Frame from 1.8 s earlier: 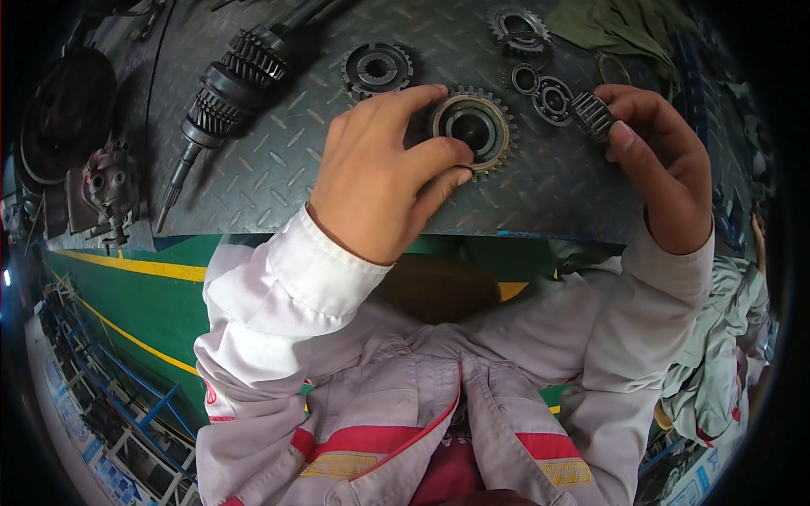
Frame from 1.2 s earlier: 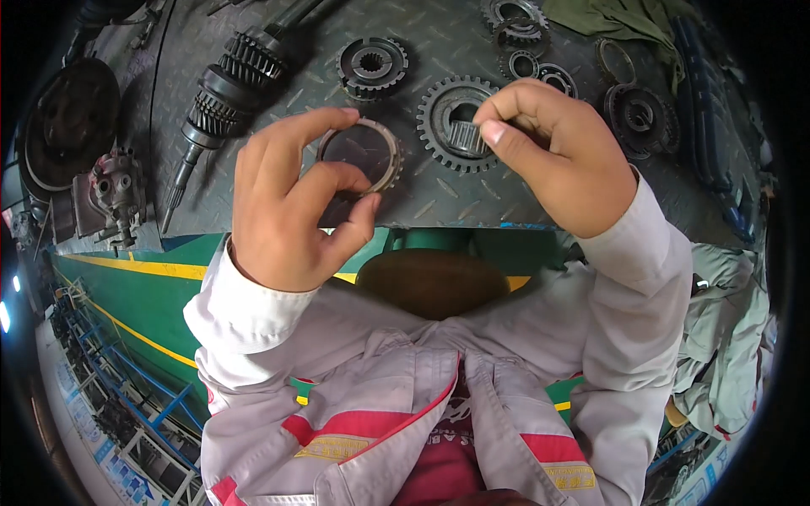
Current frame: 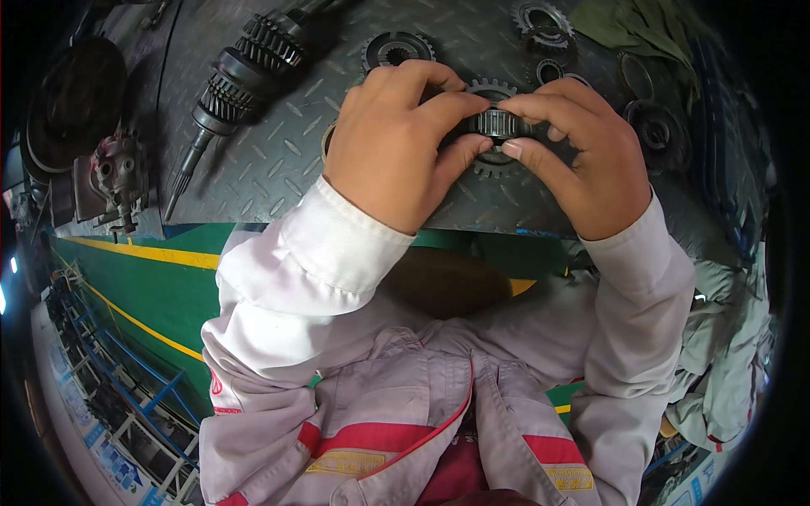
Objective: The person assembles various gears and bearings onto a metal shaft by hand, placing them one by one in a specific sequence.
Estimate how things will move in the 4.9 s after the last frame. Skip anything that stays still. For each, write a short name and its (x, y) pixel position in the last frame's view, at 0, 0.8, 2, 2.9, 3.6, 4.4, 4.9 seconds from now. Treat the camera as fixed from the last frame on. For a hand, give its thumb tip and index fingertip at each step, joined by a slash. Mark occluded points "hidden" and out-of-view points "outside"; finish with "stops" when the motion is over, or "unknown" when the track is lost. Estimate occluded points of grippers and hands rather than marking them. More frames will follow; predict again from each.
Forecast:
needle roller bearing: (497, 124) (504, 124) (498, 127) (586, 105) (523, 111) (569, 84) (522, 114)
dark splined synchronizer hub: (397, 58) (397, 58) (401, 47) (500, 133) (506, 125) (504, 122) (498, 122)
left hand: (469, 145)/(474, 104) (455, 124)/(452, 78) (422, 89)/(374, 4) (491, 174)/(515, 79) (502, 177)/(509, 76) (495, 166)/(512, 77) (484, 164)/(499, 65)
right hand: (525, 148)/(513, 108) (526, 152)/(515, 105) (519, 153)/(498, 88) (574, 128)/(597, 93) (518, 153)/(538, 130) (560, 118)/(573, 75) (530, 148)/(529, 80)

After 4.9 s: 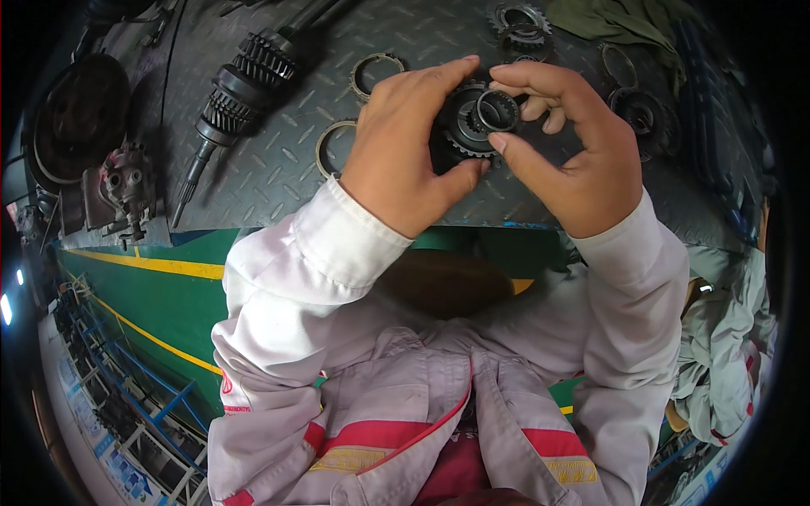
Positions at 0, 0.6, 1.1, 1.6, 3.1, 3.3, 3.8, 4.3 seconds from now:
needle roller bearing: (496, 110) (485, 117) stops
small brass synchronizer ring: (378, 78) (378, 78) (378, 78) (378, 78) (477, 117) (486, 118) (488, 121) (487, 99)
left hand: (469, 162)/(474, 66) (476, 165)/(477, 79) (470, 158)/(476, 83) (465, 158)/(466, 71) (476, 146)/(515, 56) (488, 146)/(530, 59) (482, 156)/(517, 62) (471, 146)/(451, 6)
right hand: (510, 143)/(501, 77) (502, 146)/(485, 72) (500, 148)/(484, 74) (510, 150)/(492, 72) (531, 151)/(552, 29) (538, 151)/(554, 34) (538, 157)/(539, 49) (525, 152)/(537, 47)

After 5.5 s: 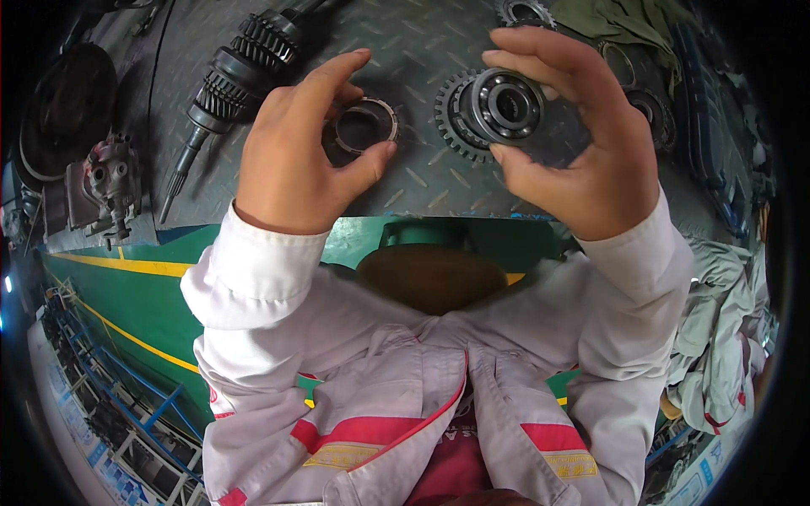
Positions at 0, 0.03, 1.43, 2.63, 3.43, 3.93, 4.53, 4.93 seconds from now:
large brass synchronizer ring: (356, 129) (356, 129) hidden (516, 100) (508, 99) stops
small brass synchronizer ring: (364, 126) (365, 127) (508, 97) stops
needle roller bearing: (536, 65) (536, 65) (536, 65) (536, 65) (536, 65) (536, 65) (596, 69) (530, 90)
left hand: (378, 149)/(372, 57) (378, 149)/(372, 57) (465, 145)/(462, 4) (502, 145)/(517, 14) (511, 141)/(523, 24) (449, 124)/(435, 3) (419, 132)/(446, 70) (430, 133)/(454, 64)
right hand: (517, 145)/(507, 33) (517, 142)/(507, 30) (581, 154)/(605, 33) (592, 138)/(606, 43) (587, 142)/(603, 44) (557, 106)/(559, 51) (585, 88)/(593, 54) (557, 125)/(536, 55)

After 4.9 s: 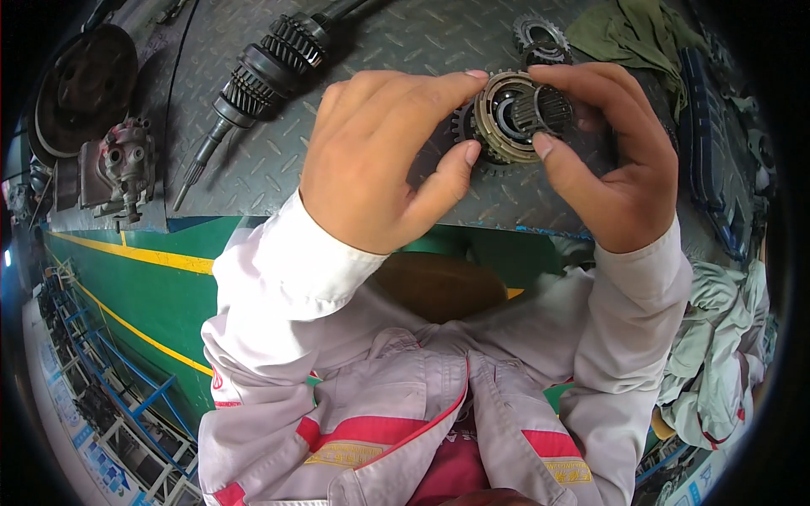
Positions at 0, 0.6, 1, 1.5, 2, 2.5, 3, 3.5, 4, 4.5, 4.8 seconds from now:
needle roller bearing: (540, 110) (526, 116) (526, 116) (520, 109) (517, 114) (516, 112) (510, 111) (530, 110) (530, 110) (521, 111) (523, 111)
smooth steel sleeve: (551, 86) (551, 86) (551, 86) (558, 86) (560, 100) (545, 105) (540, 103) (584, 93) (572, 139) (573, 105) (545, 100)
left hand: (446, 144)/(473, 81) (445, 143)/(471, 74) (508, 141)/(519, 72) (503, 134)/(513, 75) (509, 144)/(519, 73) (513, 141)/(518, 82) (511, 141)/(516, 81) (516, 156)/(523, 56) (509, 170)/(520, 51) (515, 154)/(518, 69) (523, 150)/(519, 81)
right hand: (564, 144)/(548, 77) (576, 153)/(555, 79) (577, 117)/(576, 77) (550, 99)/(562, 76) (580, 136)/(574, 72) (566, 135)/(560, 77) (563, 135)/(555, 75) (596, 123)/(593, 69) (578, 154)/(579, 128) (583, 143)/(584, 80) (561, 133)/(545, 73)

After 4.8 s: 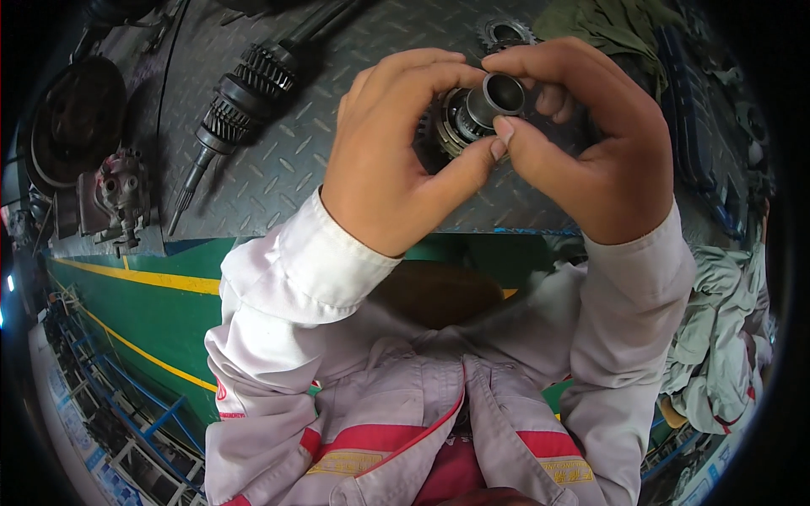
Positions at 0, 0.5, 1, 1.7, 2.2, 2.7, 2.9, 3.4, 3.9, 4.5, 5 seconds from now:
smooth steel sleeve: (496, 100) (482, 110) stops
dark toothed synchronizer ring: (506, 35) (506, 35) (506, 35) (504, 38) (573, 93) (519, 92) (485, 108) (479, 113) stops
silver toothed gear: (505, 43) (505, 43) (505, 43) (505, 43) (505, 43) (505, 43) (505, 43) (505, 43) (505, 43) (505, 43) (522, 32)
left hand: (485, 152)/(471, 84) (469, 141)/(465, 80) (457, 141)/(459, 83) (411, 118)/(397, 71) (416, 123)/(404, 79) (427, 125)/(423, 82) (425, 130)/(429, 87) (423, 143)/(430, 94) (424, 147)/(428, 97) (420, 139)/(421, 97) (409, 125)/(409, 90)
right hand: (519, 131)/(493, 73) (515, 136)/(486, 78) (597, 77)/(593, 46) (514, 67)/(516, 42) (587, 91)/(586, 80) (541, 158)/(549, 113) (514, 169)/(512, 136) (518, 163)/(523, 107) (518, 162)/(519, 85) (544, 76)/(554, 24) (499, 55)/(524, 1)

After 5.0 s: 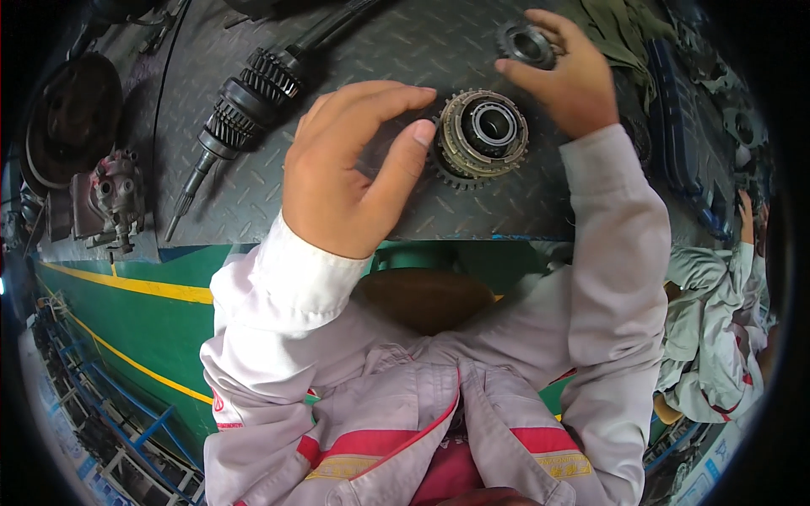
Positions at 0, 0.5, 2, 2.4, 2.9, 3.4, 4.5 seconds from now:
silver toothed gear: (525, 47) (528, 95) (491, 120) (491, 120) (491, 120) (491, 120) hidden
black splined synchronizer hub: (605, 141) (605, 141) (605, 141) (612, 139) (627, 122) (611, 96) (512, 110)
left hand: (421, 136)/(422, 101) (468, 173)/(459, 106) (449, 179)/(429, 77) (442, 178)/(423, 81) (450, 178)/(431, 75) (474, 192)/(447, 81) (474, 193)/(410, 47)
right hand: (501, 68)/(526, 16) (531, 159)/(547, 1) (627, 144)/(648, 95) (608, 170)/(616, 103) (611, 155)/(629, 89) (582, 163)/(617, 10) (629, 102)/(636, 70)

